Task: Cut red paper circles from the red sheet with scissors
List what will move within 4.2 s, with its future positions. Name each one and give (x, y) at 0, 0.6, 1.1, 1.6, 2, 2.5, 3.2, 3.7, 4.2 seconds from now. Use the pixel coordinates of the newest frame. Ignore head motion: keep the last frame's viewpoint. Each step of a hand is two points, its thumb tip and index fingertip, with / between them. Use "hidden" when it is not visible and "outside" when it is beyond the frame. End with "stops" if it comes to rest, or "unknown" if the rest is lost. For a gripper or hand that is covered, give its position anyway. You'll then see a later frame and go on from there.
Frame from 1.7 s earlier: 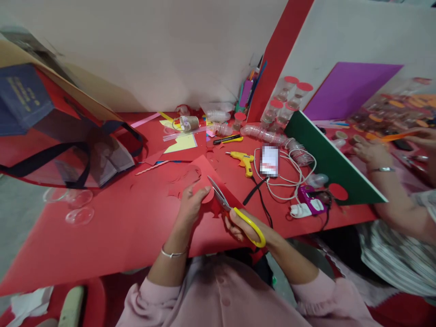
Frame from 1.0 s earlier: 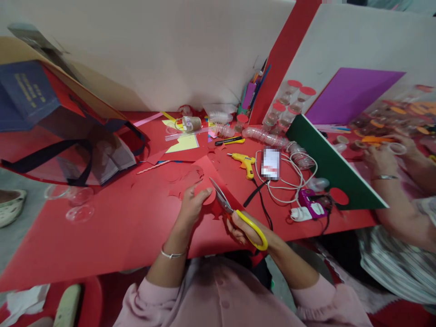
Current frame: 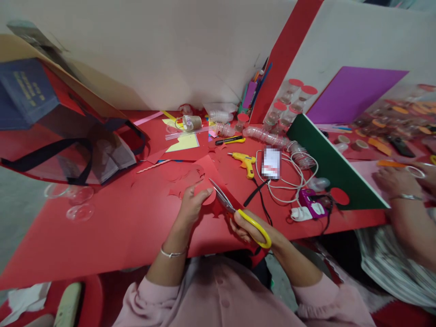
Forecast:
yellow-handled scissors: (240, 213) (237, 213) (239, 211) (238, 209) (239, 209) (240, 208) (241, 207) (244, 205) (257, 202)
red paper circle: (206, 193) (207, 190) (207, 193) (206, 193) (206, 193) (206, 193) (205, 194) (203, 187) (218, 175)
red sheet with cutouts: (221, 193) (222, 193) (222, 194) (221, 195) (222, 194) (222, 195) (222, 196) (224, 195) (238, 198)
left hand: (212, 188)/(211, 188) (215, 187)/(214, 187) (214, 188)/(214, 188) (214, 188)/(214, 189) (214, 189)/(214, 190) (214, 189)/(214, 190) (214, 189)/(214, 190) (215, 184)/(214, 186) (232, 173)/(229, 177)
right hand: (235, 213)/(238, 233) (232, 212)/(236, 231) (235, 211)/(238, 231) (233, 211)/(239, 229) (234, 210)/(240, 228) (235, 209)/(239, 228) (236, 209)/(240, 228) (241, 208)/(243, 226) (253, 205)/(248, 220)

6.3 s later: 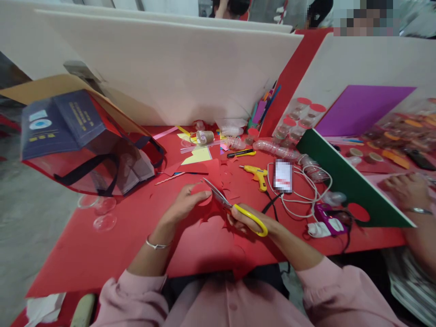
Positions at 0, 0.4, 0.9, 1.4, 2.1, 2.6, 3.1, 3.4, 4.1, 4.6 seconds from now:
red paper circle: (202, 194) (201, 196) (201, 197) (202, 198) (201, 201) (200, 201) (200, 202) (199, 202) stops
red sheet with cutouts: (219, 212) (220, 213) (220, 214) (221, 216) (221, 219) (221, 220) stops
left hand: (212, 193)/(212, 195) (211, 194)/(212, 196) (211, 196)/(210, 198) (211, 197)/(207, 201) (210, 202)/(208, 202) (211, 202)/(209, 203) (209, 203)/(210, 199) (207, 204)/(211, 191) (206, 207)/(211, 194) (204, 208)/(209, 197)
right hand: (232, 209)/(235, 228) (232, 210)/(236, 229) (233, 213)/(237, 230) (233, 213)/(240, 230) (233, 216)/(241, 231) (231, 215)/(242, 227) (230, 220)/(242, 228) (230, 220)/(243, 226) (232, 223)/(242, 228) (228, 218)/(241, 229)

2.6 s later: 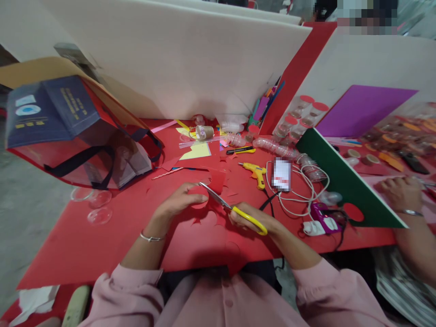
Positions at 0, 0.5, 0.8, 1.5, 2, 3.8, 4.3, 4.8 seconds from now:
yellow-handled scissors: (234, 210) (234, 210) (233, 209) (234, 210) (232, 210) (232, 215) (298, 215) (282, 205)
red paper circle: (198, 197) (198, 198) (197, 198) (197, 200) (195, 201) hidden (245, 214) (248, 212)
left hand: (209, 198)/(207, 199) (207, 199)/(208, 195) (205, 200)/(209, 187) (203, 203)/(209, 190) (201, 204)/(207, 193) unknown
right hand: (229, 211)/(240, 224) (228, 216)/(240, 225) (228, 217)/(240, 223) (230, 220)/(239, 224) (226, 214)/(238, 225) (226, 223)/(242, 228) (269, 217)/(271, 227) (255, 208)/(260, 211)

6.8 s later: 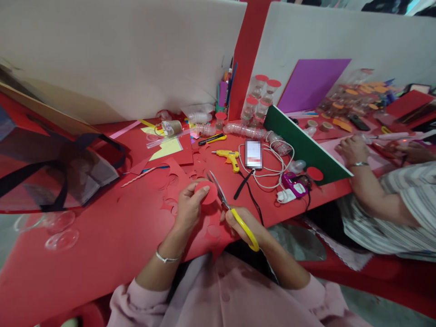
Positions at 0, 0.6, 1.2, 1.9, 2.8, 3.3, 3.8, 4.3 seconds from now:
yellow-handled scissors: (232, 211) (233, 210) (238, 199) (240, 178) (248, 176) (248, 175) (249, 177) (243, 179)
red paper circle: (206, 193) (207, 192) (207, 191) (212, 189) (219, 184) (225, 187) (224, 184) (218, 183)
left hand: (209, 187)/(208, 185) (209, 187)/(209, 186) (209, 186)/(208, 184) (219, 192)/(214, 176) (222, 194)/(212, 175) (225, 198)/(218, 178) (218, 191)/(214, 180) (216, 187)/(215, 196)
right hand: (226, 212)/(225, 225) (225, 211)/(226, 226) (225, 202)/(231, 214) (218, 186)/(223, 185) (226, 180)/(232, 180) (226, 183)/(233, 180) (227, 180)/(235, 180) (221, 182)/(229, 183)

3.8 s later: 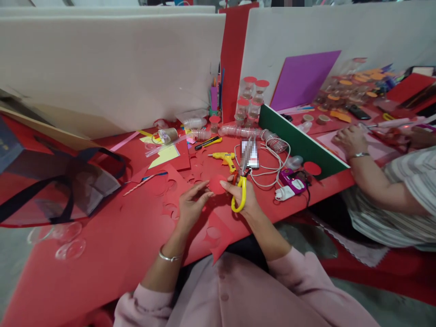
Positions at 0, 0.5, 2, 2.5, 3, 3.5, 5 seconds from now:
yellow-handled scissors: (242, 177) (236, 179) (230, 190) (229, 208) stops
red paper circle: (218, 185) (213, 185) (200, 189) (202, 194) (203, 196) stops
left hand: (212, 193)/(209, 183) (211, 189)/(210, 198) (200, 185)/(198, 189) (202, 189)/(201, 189) (203, 191)/(201, 192) (203, 192)/(201, 194) (204, 193)/(201, 196)
right hand: (220, 182)/(230, 181) (215, 184)/(224, 185) (216, 197)/(222, 201) (223, 209)/(224, 224) (223, 211)/(225, 225) (222, 211)/(230, 226) (222, 213)/(233, 225)

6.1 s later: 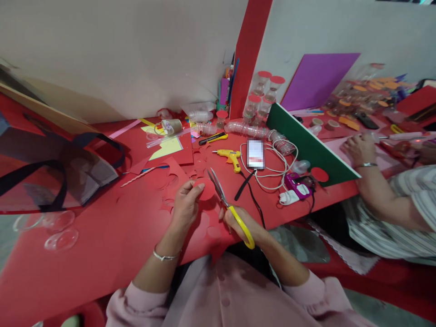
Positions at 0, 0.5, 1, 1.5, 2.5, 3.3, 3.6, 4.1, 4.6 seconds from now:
yellow-handled scissors: (231, 208) (239, 196) (239, 179) (241, 178) (246, 176) (244, 181) (243, 176) (243, 178) (240, 182)
red paper circle: (204, 189) (210, 185) (218, 190) (220, 182) (220, 182) (219, 184) (223, 189) (219, 187) (215, 188)
left hand: (205, 184)/(200, 187) (210, 184)/(207, 190) (226, 198)/(214, 178) (218, 192)/(212, 180) (218, 191)/(211, 177) (215, 189)/(210, 176) (220, 191)/(217, 180) (214, 186)/(210, 181) (213, 186)/(211, 192)
right hand: (225, 211)/(224, 223) (224, 201)/(228, 207) (224, 186)/(229, 184) unknown

